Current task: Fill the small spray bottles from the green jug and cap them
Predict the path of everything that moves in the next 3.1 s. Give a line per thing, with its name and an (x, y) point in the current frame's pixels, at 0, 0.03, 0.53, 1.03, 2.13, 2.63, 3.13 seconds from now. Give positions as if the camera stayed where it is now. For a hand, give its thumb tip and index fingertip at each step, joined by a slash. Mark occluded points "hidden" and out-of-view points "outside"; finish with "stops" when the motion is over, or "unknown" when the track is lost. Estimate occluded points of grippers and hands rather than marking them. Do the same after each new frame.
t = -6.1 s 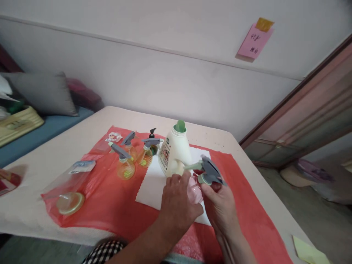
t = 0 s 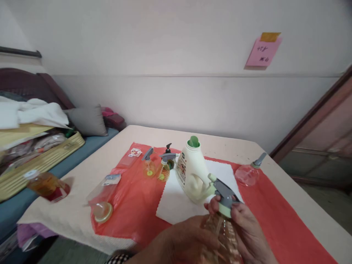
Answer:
pale green detergent jug: (193, 171) (193, 171) (193, 171) (193, 171) (204, 170) (257, 212) (247, 213)
yellow spray bottle: (219, 238) (219, 235) (227, 231) (206, 223) (178, 199) stops
grey trigger spray head: (224, 195) (225, 192) (231, 198) (243, 177) hidden hidden (214, 181)
left hand: (224, 247)/(221, 235) (222, 237)/(218, 227) outside/(226, 216) (206, 250)/(206, 214) (193, 199)/(190, 184) (233, 215)/(221, 203) (225, 204)/(215, 194)
right hand: (233, 208)/(217, 201) (232, 203)/(219, 197) (240, 204)/(229, 201) (247, 182)/(243, 183) (213, 177)/(214, 176) unknown

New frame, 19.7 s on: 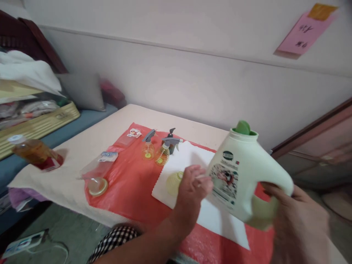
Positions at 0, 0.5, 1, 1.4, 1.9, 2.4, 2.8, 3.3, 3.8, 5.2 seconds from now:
pale green detergent jug: (215, 173) (197, 152) (199, 149) stops
yellow spray bottle: (174, 184) (178, 180) (179, 181) (193, 188) (207, 199) (207, 187) (204, 182) (207, 183) (215, 190) (231, 191)
grey trigger spray head: (212, 172) (212, 173) (212, 173) (240, 164) (286, 158) (241, 166) (235, 168) (235, 166) (256, 166) (310, 168)
left hand: (208, 179)/(198, 169) (181, 190)/(175, 165) (180, 194)/(177, 178) (192, 202)/(190, 184) (205, 214)/(202, 189) (210, 201)/(203, 173) (202, 187)/(200, 168) (204, 186)/(202, 169) (226, 204)/(208, 169) (216, 182)/(207, 175)

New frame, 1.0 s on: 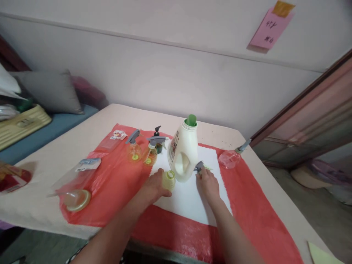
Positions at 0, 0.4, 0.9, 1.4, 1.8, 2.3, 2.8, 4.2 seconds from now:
yellow spray bottle: (168, 180) (182, 186) (196, 194) (194, 184) (191, 179) (193, 180) (200, 187) (215, 186)
grey trigger spray head: (200, 168) (223, 156) (261, 149) (221, 161) (216, 164) (217, 162) (235, 159) (281, 156)
left hand: (170, 194)/(166, 178) (181, 200)/(179, 182) (194, 211)/(191, 185) (197, 197)/(189, 170) (189, 185)/(186, 166) (191, 183)/(188, 166) (212, 200)/(194, 166) (201, 179)/(194, 172)
right hand: (196, 171)/(199, 169) (220, 155)/(219, 157) (249, 159)/(249, 156) (212, 176)/(211, 163) (201, 174)/(209, 163) (205, 169)/(200, 161) (216, 165)/(210, 166) (256, 162)/(232, 163)

